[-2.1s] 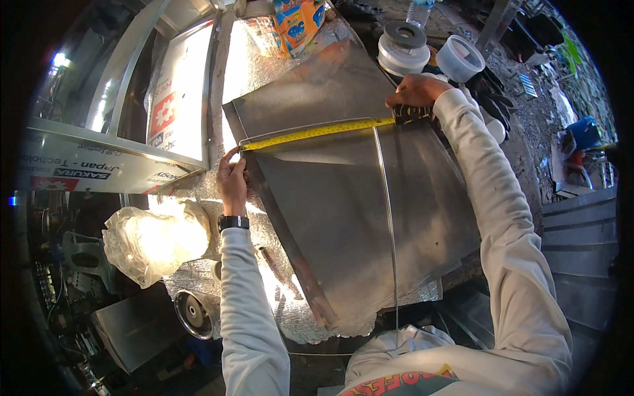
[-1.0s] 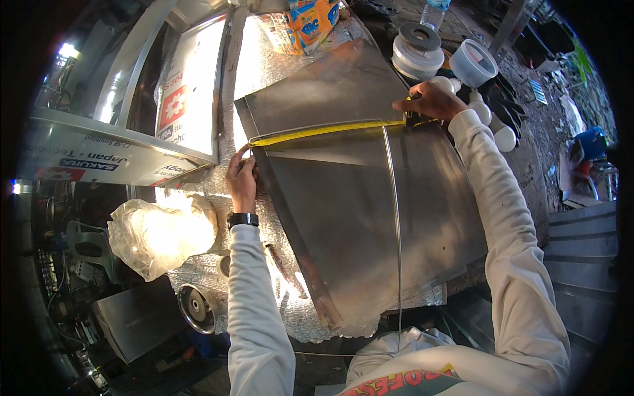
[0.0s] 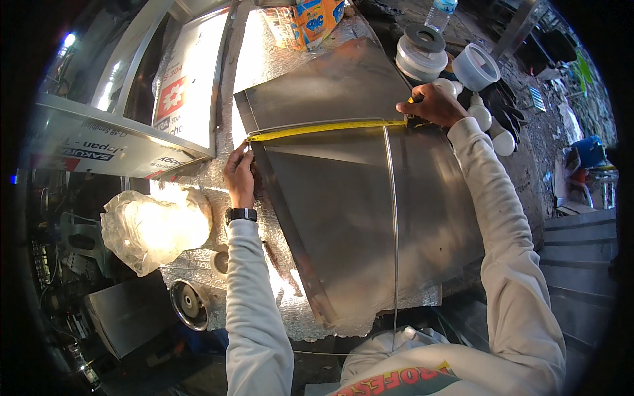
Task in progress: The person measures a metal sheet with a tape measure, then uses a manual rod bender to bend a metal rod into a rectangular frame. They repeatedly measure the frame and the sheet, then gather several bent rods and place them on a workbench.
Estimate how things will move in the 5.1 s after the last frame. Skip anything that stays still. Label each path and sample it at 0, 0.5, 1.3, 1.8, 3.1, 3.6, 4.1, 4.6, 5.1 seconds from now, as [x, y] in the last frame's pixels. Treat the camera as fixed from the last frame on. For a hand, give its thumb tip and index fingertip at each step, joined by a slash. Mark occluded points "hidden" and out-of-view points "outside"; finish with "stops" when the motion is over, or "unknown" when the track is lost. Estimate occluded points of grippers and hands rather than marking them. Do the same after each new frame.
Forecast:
yellow and black tape measure: [417, 116] [417, 113] [420, 123] [423, 120] [412, 120] [412, 120] [413, 120] [413, 121] [433, 165]
rectangular bent metal rod frame: [395, 220] [394, 220] [395, 217] [396, 214] [393, 214] [393, 214] [393, 215] [393, 215] [395, 248]
left hand: [248, 152]/[245, 139] [248, 154]/[245, 141] [247, 153]/[244, 141] [249, 152]/[245, 137] [244, 153]/[239, 136] [244, 154]/[239, 137] [245, 152]/[240, 135] [246, 153]/[241, 136] [219, 214]/[223, 191]
right hand: [400, 110]/[416, 107] [401, 110]/[418, 104] [411, 130]/[415, 116] [415, 131]/[421, 110] [404, 131]/[409, 109] [407, 132]/[410, 110] [404, 131]/[408, 110] [405, 132]/[410, 110] [426, 179]/[430, 156]

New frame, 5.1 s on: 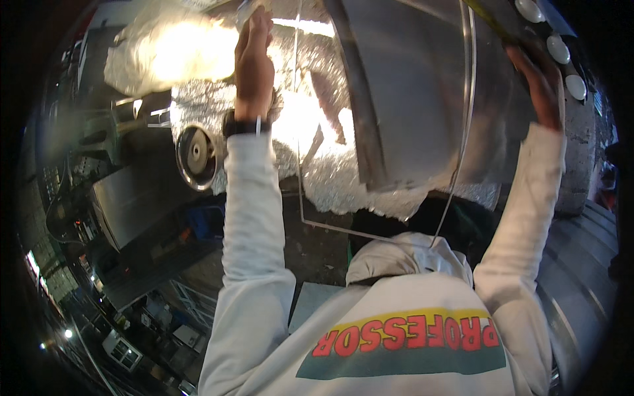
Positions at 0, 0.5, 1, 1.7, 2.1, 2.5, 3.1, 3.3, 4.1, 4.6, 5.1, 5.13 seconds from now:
yellow and black tape measure: [515, 48] [457, 253] [461, 246] [461, 245] [469, 244] [505, 14] [492, 7] [495, 7] [513, 44] [512, 127] stops
rectangular bent metal rod frame: [468, 114] [463, 143] [457, 141] [455, 141] [460, 129] [465, 117] [459, 105] [461, 106] [466, 107] [458, 146] [467, 188] [478, 187]
left hand: [259, 27]/[266, 14] [287, 214]/[299, 204] [294, 206]/[297, 201] [293, 206]/[294, 200] [278, 208]/[297, 203] [294, 165]/[292, 159] [301, 141]/[292, 137] [299, 141]/[290, 137] [306, 141]/[295, 134] [300, 198]/[288, 183] [287, 249]/[297, 234] [288, 251]/[297, 237]
right hand: [510, 54]/[511, 41] [448, 258]/[456, 241] [450, 255]/[461, 237] [451, 253]/[462, 236] [459, 250]/[468, 225] [491, 16]/[495, 7] [483, 13]/[485, 0] [486, 14]/outside [515, 31]/[512, 28] [492, 159]/[514, 154] [465, 213]/[449, 224] [464, 217]/[448, 228]

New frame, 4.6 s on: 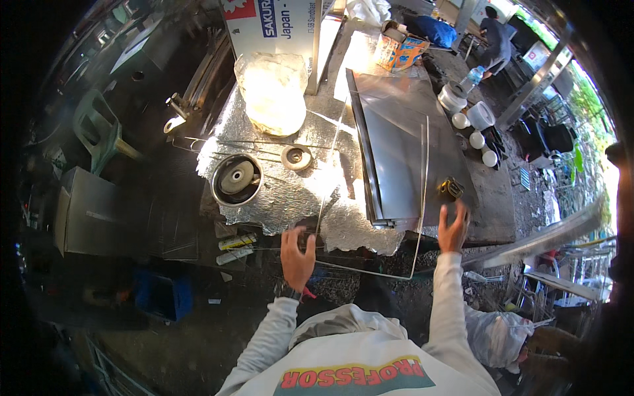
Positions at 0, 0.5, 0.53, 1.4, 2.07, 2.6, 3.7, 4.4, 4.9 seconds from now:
rectangular bent metal rod frame: [425, 193] [436, 201] [441, 197] [261, 294] [176, 286] [177, 202] hidden hidden hidden
bundle of bent metal rod frames: hidden [176, 227] [176, 227] [176, 227] [176, 227] [176, 227] [188, 259] [146, 254] [109, 249]
left hand: [314, 235]/[305, 224] [321, 249]/[328, 242] [321, 253]/[327, 244] [294, 376]/[304, 375] [176, 353]/[185, 355] [145, 251]/[144, 246] [179, 263]/[181, 263] [135, 254]/[140, 253] [106, 251]/[102, 237]
right hand: [443, 208]/[456, 203] [432, 243]/[421, 257] [433, 245]/[422, 259] [330, 323]/[336, 323] [211, 317]/[217, 317] [184, 237]/[186, 239] [193, 262]/[192, 253] [151, 258]/[155, 253] [107, 257]/[113, 256]

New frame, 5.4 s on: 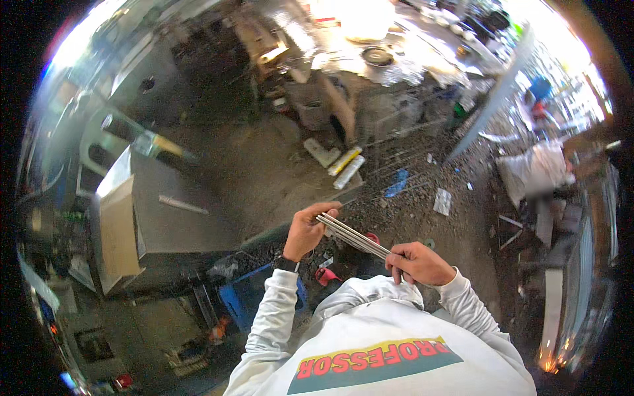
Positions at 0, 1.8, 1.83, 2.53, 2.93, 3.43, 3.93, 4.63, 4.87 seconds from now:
bundle of bent metal rod frames: [354, 236] [550, 120] [550, 117] [540, 75] [530, 62] [525, 54] [533, 62] [547, 82] [546, 79]
loose bunch of bent metal rods: hidden hidden hidden hidden [558, 152] [561, 136] [554, 108] [550, 91] [552, 89]
left hand: [334, 218]/[333, 200] [556, 123]/[552, 122] [556, 119]/[553, 118] [544, 73]/[543, 75] [534, 60]/[534, 62] [533, 53]/[534, 55] [539, 61]/[541, 64] [552, 84]/[552, 88] [551, 79]/[551, 85]
right hand: [388, 259]/[391, 270] [550, 166]/[547, 167] [551, 163]/[548, 166] [560, 131]/[560, 136] [565, 152]/[564, 162] [567, 134]/[562, 135] [554, 99]/[554, 102] [552, 84]/[551, 85] [553, 82]/[552, 83]

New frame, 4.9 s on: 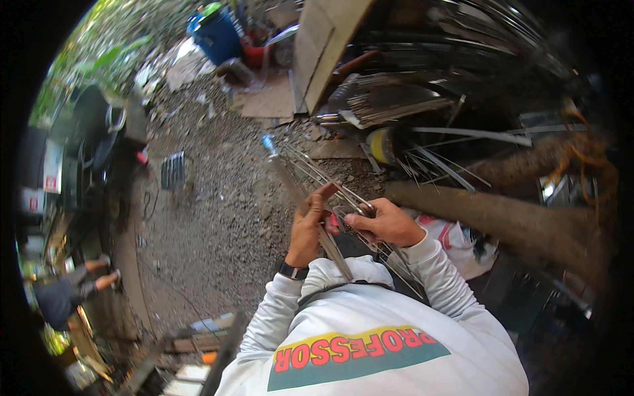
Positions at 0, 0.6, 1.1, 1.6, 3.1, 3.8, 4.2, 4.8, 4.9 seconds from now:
bundle of bent metal rod frames: [309, 213] [344, 272] [423, 314] [462, 331] [544, 370] [544, 392] outside stops
loose bunch of bent metal rods: [359, 210] [378, 288] [454, 354] [483, 349] outside outside outside stops
left hand: [316, 195]/[330, 184] [365, 273]/[378, 236] [460, 333]/[462, 313] [481, 308]/[476, 314] [557, 372]/[552, 374] [547, 395]/[545, 394] outside stops
right hand: [348, 221]/[354, 232] [382, 302]/[385, 307] [435, 330]/[435, 331] [491, 363]/[487, 362] outside outside outside stops

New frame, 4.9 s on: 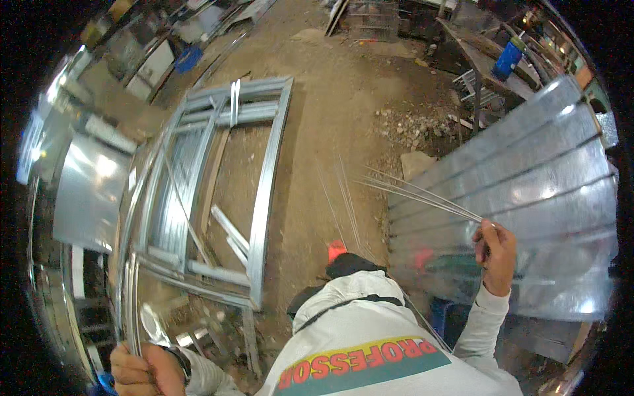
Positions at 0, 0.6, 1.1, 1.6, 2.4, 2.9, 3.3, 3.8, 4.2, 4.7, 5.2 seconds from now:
bundle of bent metal rod frames: [133, 277] [237, 10] outside outside outside outside outside [495, 11] [512, 23] [530, 39] [547, 52]
loose bunch of bent metal rods: [466, 213] [403, 26] [401, 6] outside outside outside [487, 10] [511, 25] [528, 36] [547, 53] [560, 66]
left hand: outside [206, 5]/[223, 4] outside outside outside outside outside [488, 0]/[488, 3] [507, 11]/[507, 13] [526, 29]/[526, 29] [543, 44]/[543, 43]
right hand: [486, 219]/[478, 238] [411, 21]/[410, 31] [404, 4]/[402, 8] outside outside outside [487, 9]/[485, 10] [512, 24]/[510, 25] [528, 35]/[526, 36] [548, 52]/[546, 52] [561, 66]/[559, 66]

